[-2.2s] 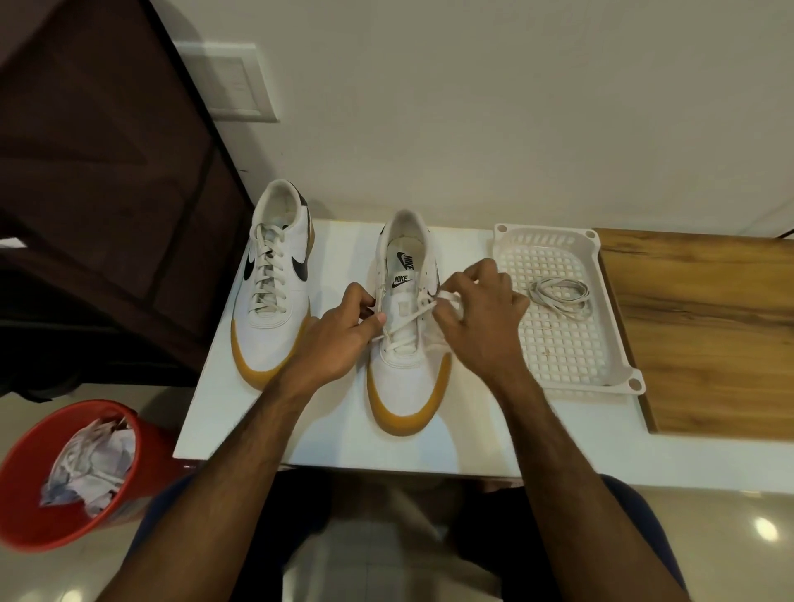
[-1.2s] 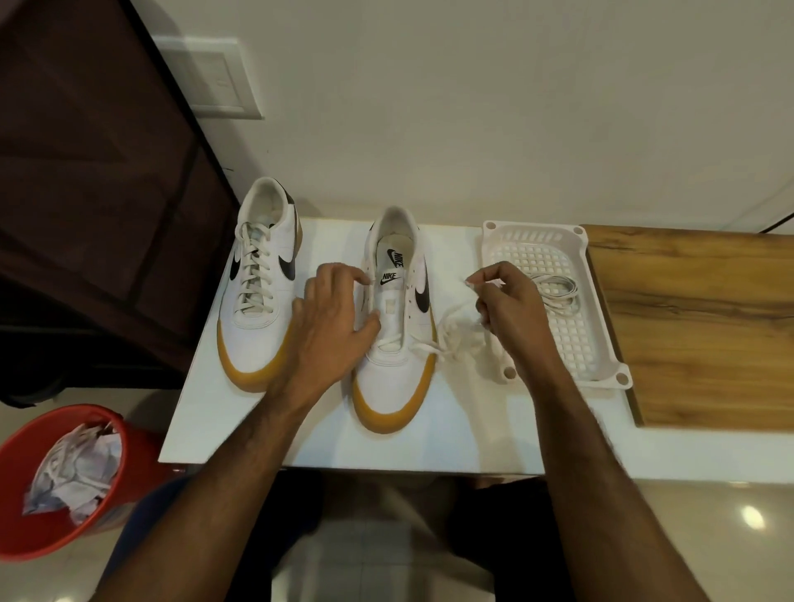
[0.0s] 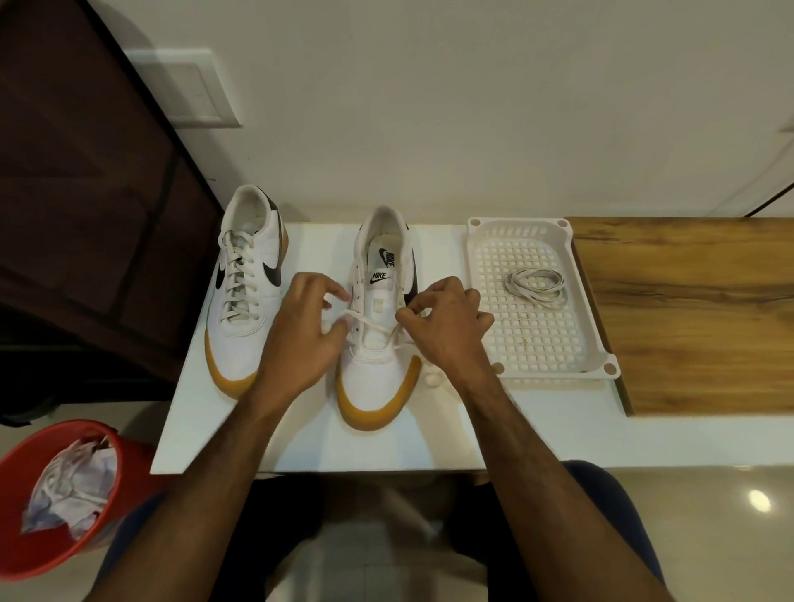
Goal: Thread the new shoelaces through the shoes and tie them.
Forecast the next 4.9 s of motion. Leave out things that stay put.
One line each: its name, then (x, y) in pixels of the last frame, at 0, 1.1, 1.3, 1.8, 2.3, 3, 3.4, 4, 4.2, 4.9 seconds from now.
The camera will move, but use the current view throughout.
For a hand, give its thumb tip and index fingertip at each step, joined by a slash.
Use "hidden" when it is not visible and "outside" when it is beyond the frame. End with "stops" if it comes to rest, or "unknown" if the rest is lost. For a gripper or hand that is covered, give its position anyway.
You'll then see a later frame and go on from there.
old white shoelace: (378, 328) (397, 340) (376, 321) (401, 340) (367, 319) (382, 333) (363, 325) (381, 349) (382, 340) (356, 343)
left hand: (349, 315)/(346, 299) (382, 333)/(384, 329) (338, 291)/(339, 291) (385, 338)/(389, 317) (290, 275)/(298, 274) (369, 306)/(368, 302) (323, 292)/(336, 300) (366, 303)/(343, 285) (373, 309)/(349, 292) (359, 312)/(353, 297)
right hand: (400, 307)/(405, 313) (402, 305)/(405, 313) (404, 305)/(406, 316) (402, 305)/(405, 316) (403, 306)/(406, 318) (403, 305)/(407, 317) (402, 305)/(406, 317) (387, 310)/(387, 305) (370, 336)/(367, 330) (384, 326)/(399, 328)

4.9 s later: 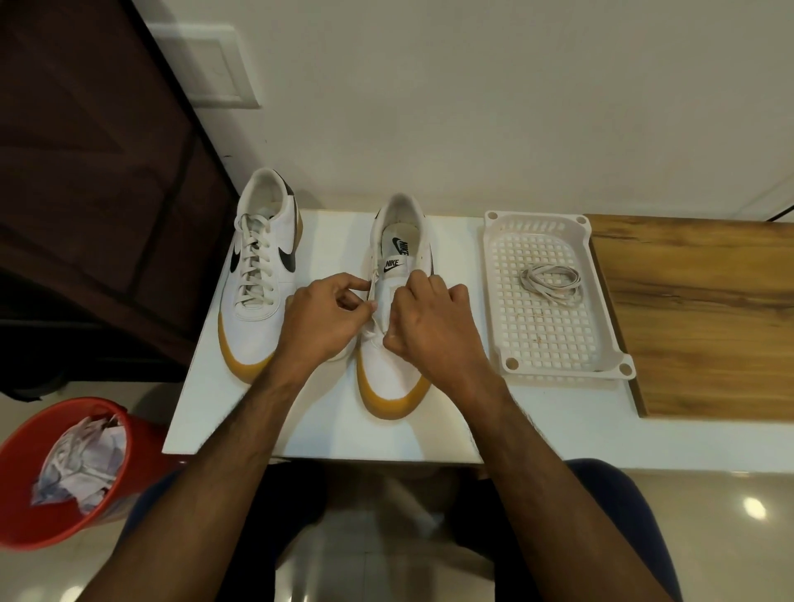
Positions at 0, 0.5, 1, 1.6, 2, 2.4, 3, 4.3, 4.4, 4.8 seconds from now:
old white shoelace: (371, 331) (375, 329) (396, 323) (411, 316) (371, 332) (390, 327) (419, 311) (399, 323) (390, 324) (423, 323)
right hand: (400, 316)/(414, 318) (385, 323)/(379, 317) (421, 297)/(408, 283) (453, 287)/(446, 280) (393, 323)/(388, 319) (406, 307)/(397, 291) (448, 287)/(437, 276) (420, 306)/(407, 282) (399, 322)/(388, 301) (461, 283)/(453, 279)

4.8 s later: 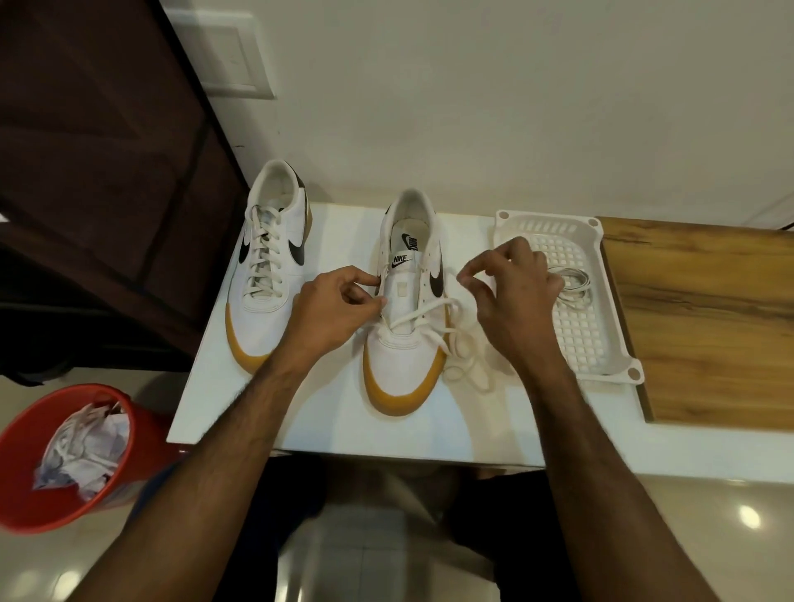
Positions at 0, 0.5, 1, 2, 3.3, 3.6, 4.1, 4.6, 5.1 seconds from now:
old white shoelace: (431, 321) (427, 320) (392, 328) (402, 321) (469, 247) (467, 298) (465, 328) (456, 291) (461, 346)
left hand: (384, 297)/(377, 284) (381, 298)/(376, 284) (385, 299)/(376, 283) (390, 302)/(387, 286) (439, 318)/(434, 290) (427, 320)/(430, 311) (408, 309)/(414, 298) (406, 332)/(418, 302) (421, 355)/(423, 289)
right hand: (470, 282)/(463, 277) (456, 298)/(444, 292) (405, 325)/(398, 320) (424, 313)/(417, 308) (456, 253)/(456, 207) (485, 237)/(492, 199) (469, 311)/(471, 293) (408, 336)/(422, 323) (477, 369)/(478, 367)

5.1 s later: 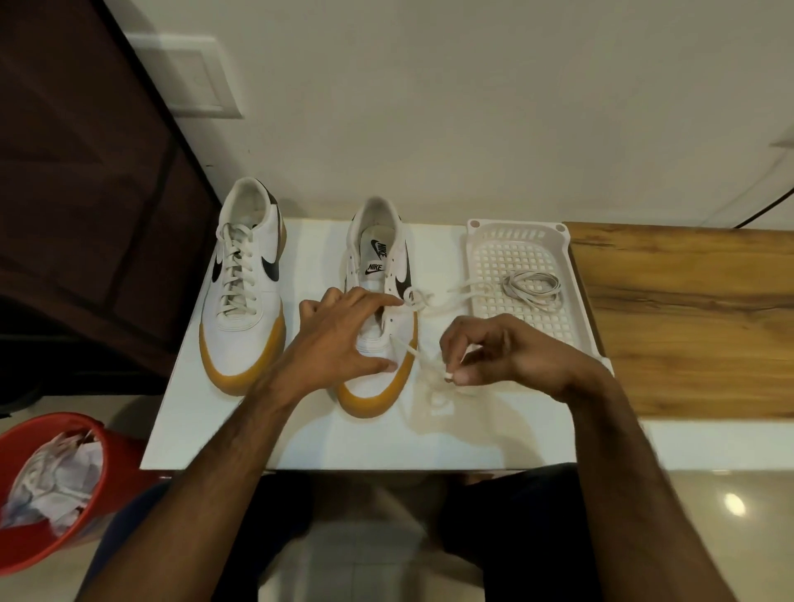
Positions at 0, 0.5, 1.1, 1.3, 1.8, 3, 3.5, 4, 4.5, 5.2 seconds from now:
old white shoelace: (434, 355) (420, 332) (442, 356) (428, 358) (456, 326) (430, 368) (464, 338) (448, 357) (446, 359) (428, 364)
left hand: (399, 365)/(398, 300) (400, 361)/(394, 295) (400, 360)/(387, 283) (402, 359)/(385, 284) (400, 362)/(385, 282) (402, 357)/(384, 280) (399, 361)/(384, 279) (434, 402)/(426, 362) (417, 371)/(413, 366) (357, 308)/(388, 318)
right hand: (451, 376)/(452, 374) (392, 343)/(400, 339) (405, 335)/(422, 322) (389, 344)/(399, 338) (466, 311)/(469, 310) (394, 340)/(408, 326) (480, 293)/(479, 305) (450, 310)/(451, 318) (459, 367)/(444, 323) (413, 365)/(411, 347)

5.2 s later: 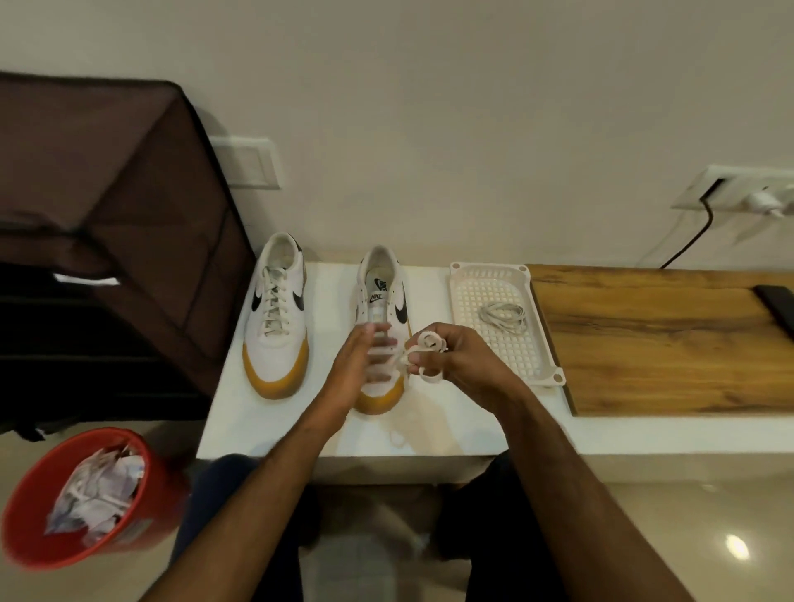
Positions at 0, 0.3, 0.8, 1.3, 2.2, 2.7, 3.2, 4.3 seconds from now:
white Nike sneaker with gum sole: (381, 323) (381, 323) (381, 323) (381, 323) (381, 323) (381, 323) (382, 330) (389, 366)
old white shoelace: (422, 355) (384, 306) (217, 293) outside hidden hidden (119, 462) (119, 462)
left hand: (370, 323)/(392, 331) (339, 315)/(393, 336) (193, 256)/(245, 263) outside/(9, 394) (76, 462)/(82, 436) (323, 342)/(338, 328) (386, 335)/(377, 296) (392, 341)/(390, 319)
right hand: (411, 361)/(409, 349) (384, 300)/(384, 288) (207, 309)/(187, 273) (111, 383)/(71, 352) (151, 427)/(141, 421) (386, 345)/(371, 331) (390, 370)/(409, 330) (488, 309)/(497, 316)

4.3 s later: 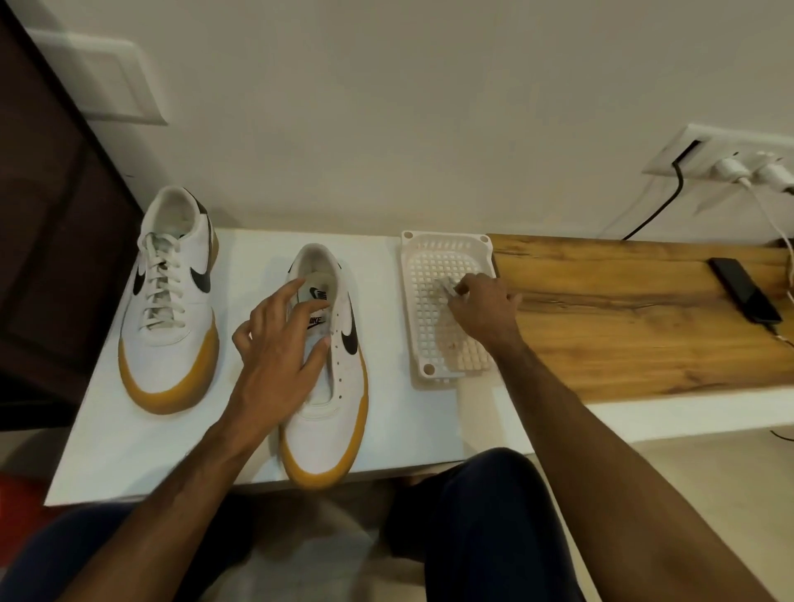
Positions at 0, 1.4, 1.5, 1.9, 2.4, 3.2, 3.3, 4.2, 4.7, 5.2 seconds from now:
white Nike sneaker with gum sole: (324, 365) (322, 363) (322, 363) (322, 363) (322, 363) (321, 339) stops
new white shoelace: (452, 290) (354, 318) (315, 308) (350, 307) (377, 309) (380, 305) stops
left hand: (326, 334)/(324, 305) (300, 300)/(301, 296) (298, 302)/(301, 294) (274, 287)/(288, 287) (311, 346)/(346, 320) (307, 347)/(295, 356) (308, 348)/(294, 357) (302, 348)/(291, 355) (301, 346)/(288, 354) (303, 398)/(291, 359)
right hand: (446, 289)/(456, 296) (362, 296)/(377, 260) (320, 327)/(316, 298) (372, 297)/(366, 290) (430, 259)/(438, 250) (315, 356)/(312, 358) (319, 347)/(317, 352) (320, 352)/(315, 356) (316, 366)/(308, 366) (315, 368)/(310, 364)

